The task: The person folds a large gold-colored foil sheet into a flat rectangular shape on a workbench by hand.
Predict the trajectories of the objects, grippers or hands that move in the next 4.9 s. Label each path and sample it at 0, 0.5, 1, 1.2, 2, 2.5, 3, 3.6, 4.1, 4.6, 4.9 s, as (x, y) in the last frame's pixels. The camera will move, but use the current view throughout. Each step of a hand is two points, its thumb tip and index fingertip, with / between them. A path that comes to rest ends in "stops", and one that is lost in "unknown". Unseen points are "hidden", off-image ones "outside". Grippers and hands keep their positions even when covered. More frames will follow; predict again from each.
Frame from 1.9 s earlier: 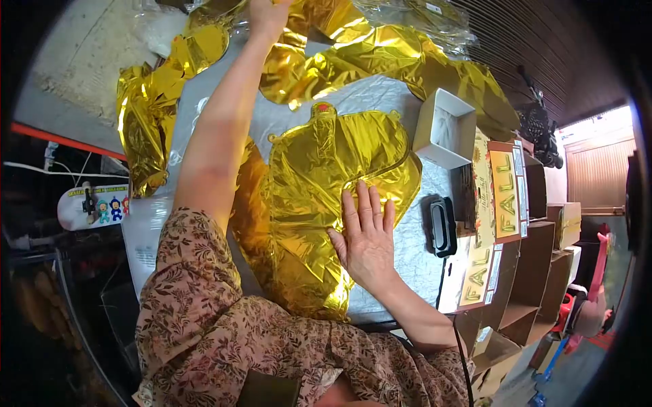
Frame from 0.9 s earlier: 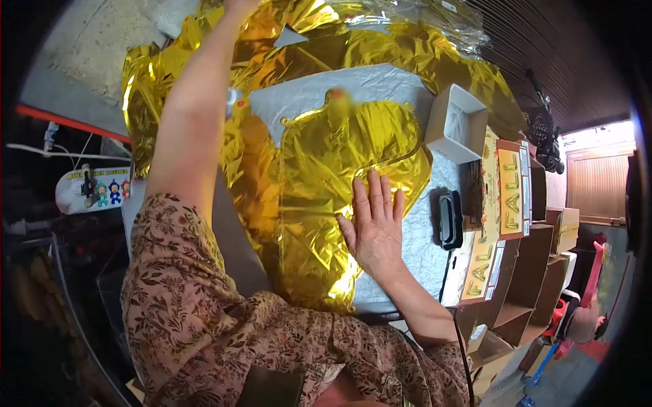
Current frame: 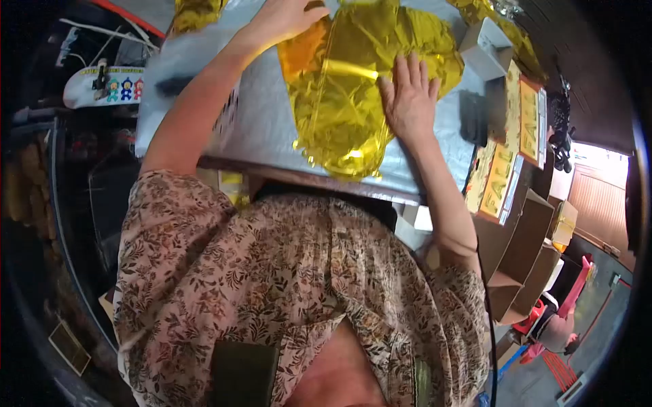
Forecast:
large gold foil balloon: (354, 81) (356, 79) (347, 87) (345, 88) (342, 87) (337, 75) (343, 71) (351, 68) (349, 65) (355, 67) (357, 67)
left hand: (330, 14)/outside (309, 56)/(311, 31) (309, 104)/(308, 74) (314, 141)/(314, 109) (302, 138)/(307, 120) (299, 133)/(303, 122) (304, 135)/(304, 121) (334, 63)/(332, 31) (333, 67)/(325, 33) unknown
right hand: (382, 79)/(402, 55) (387, 67)/(407, 44) (368, 83)/(387, 60) (371, 83)/(387, 59) (366, 82)/(383, 58) (364, 82)/(382, 57) (370, 81)/(390, 58) (377, 65)/(396, 44) (376, 60)/(395, 39) (388, 63)/(401, 50) (390, 53)/(400, 43)

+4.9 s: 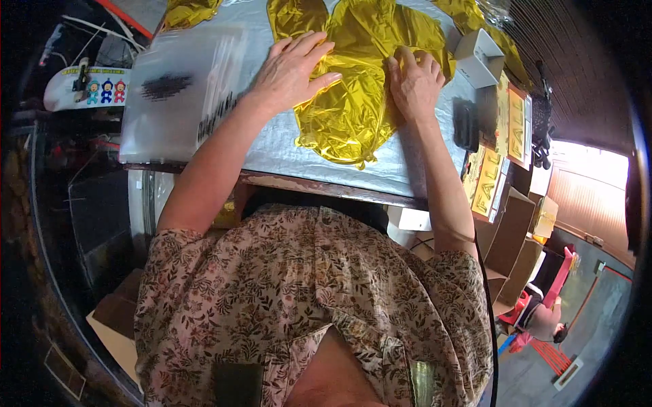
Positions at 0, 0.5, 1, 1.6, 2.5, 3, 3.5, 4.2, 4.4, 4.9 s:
large gold foil balloon: (359, 73) (352, 83) (350, 82) (345, 83) (346, 83) (346, 82) (347, 75) (351, 72) stops
left hand: (336, 75)/(329, 42) (328, 64)/(323, 37) (320, 59)/(314, 35) (300, 149)/(301, 131) (303, 142)/(300, 142) (300, 145)/(303, 140) (294, 146)/(294, 146) (310, 84)/(315, 71) (326, 61)/(327, 43) (329, 64)/(331, 46)
right hand: (391, 61)/(400, 51) (380, 73)/(397, 55) (375, 81)/(396, 61) stops

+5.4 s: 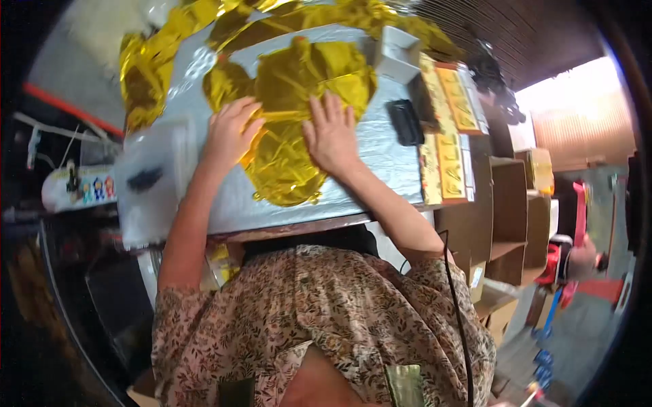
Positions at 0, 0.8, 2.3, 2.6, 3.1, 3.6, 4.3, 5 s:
crinkled gold foil balloon: (407, 25) (414, 26) (437, 27) (431, 15) (390, 5) outside outside (330, 62)
left hand: (260, 120)/(258, 105) (448, 50)/(447, 50) outside outside outside outside unknown
right hand: (307, 122)/(318, 96) (515, 130)/(507, 123) (455, 42)/(456, 49) (456, 51)/(463, 62) (463, 58)/(475, 67) (400, 21)/(403, 35) unknown

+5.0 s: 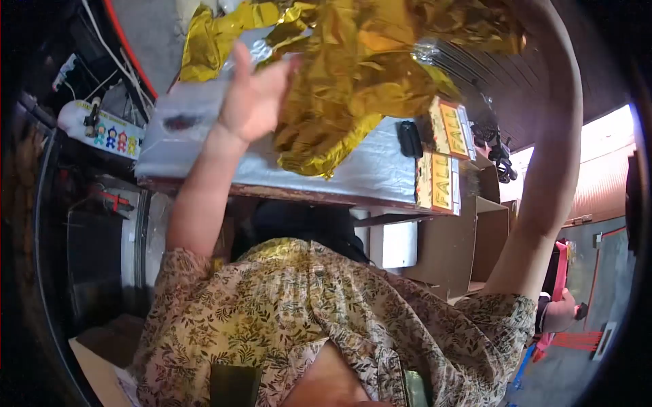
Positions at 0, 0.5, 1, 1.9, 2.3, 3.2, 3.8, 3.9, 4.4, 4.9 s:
large gold foil balloon: (311, 137) (311, 137) (311, 137) (311, 137) (311, 137) (311, 137) (281, 108) stops
crinkled gold foil balloon: (377, 61) (350, 115) (323, 111) (316, 124) (317, 115) (316, 115) (316, 116) (317, 116) (321, 116) (324, 115)
left hand: (275, 53)/(324, 51) (317, 147)/(315, 157) (308, 132)/(308, 141) (289, 114)/(292, 106) (289, 114)/(291, 107) (292, 117)/(294, 107) (269, 103)/(261, 92) (267, 100)/(258, 90) (269, 95)/(271, 91) (280, 84)/(273, 75)
right hand: outside (398, 33)/(395, 28) (322, 96)/(327, 80) (308, 118)/(320, 96) unknown

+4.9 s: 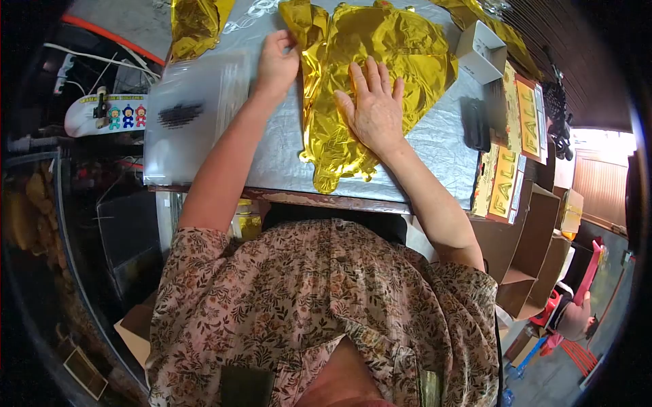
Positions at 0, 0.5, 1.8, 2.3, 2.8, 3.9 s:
large gold foil balloon: (312, 56) (334, 80) (313, 83) (324, 76) (323, 73) (324, 62)
left hand: (301, 43)/(291, 30) (331, 50)/(340, 46) (337, 49)/(336, 38) (341, 55)/(340, 37) (343, 59)/(344, 38) (334, 38)/(338, 29)
right hand: (338, 94)/(358, 63) (340, 96)/(359, 72) (315, 169)/(298, 142) (338, 128)/(349, 86) (339, 128)/(346, 89) (322, 107)/(320, 73)

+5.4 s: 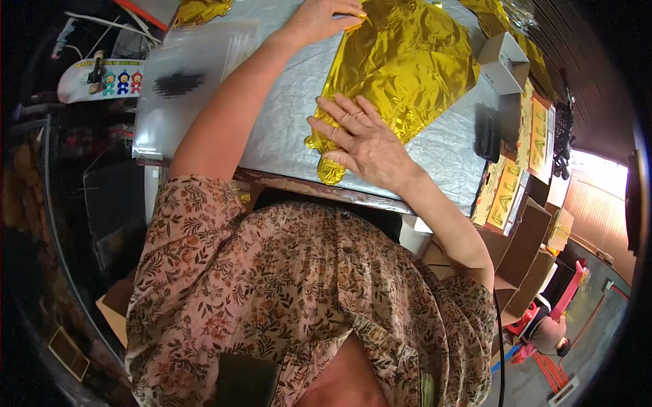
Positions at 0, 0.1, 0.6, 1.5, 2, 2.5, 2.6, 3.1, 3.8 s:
large gold foil balloon: (348, 56) (352, 56) (355, 74) stops
crinkled gold foil balloon: (392, 76) (392, 76) (400, 82) (391, 92) (390, 88) (389, 91) (390, 90) (387, 88) (384, 90)
left hand: (357, 20)/(361, 13) (357, 20)/(361, 11) (401, 34)/(406, 22) (400, 41)/(404, 23) (402, 44)/(414, 32) (402, 43)/(414, 33) (401, 44)/(415, 34) (402, 42)/(413, 33) (402, 45)/(407, 35)
right hand: (328, 155)/(314, 119) (329, 155)/(314, 119) (327, 159)/(315, 121) (452, 52)/(462, 58) (461, 29)/(482, 37) (451, 60)/(461, 62) (450, 51)/(463, 57) (454, 26)/(455, 30) (427, 50)/(417, 26)

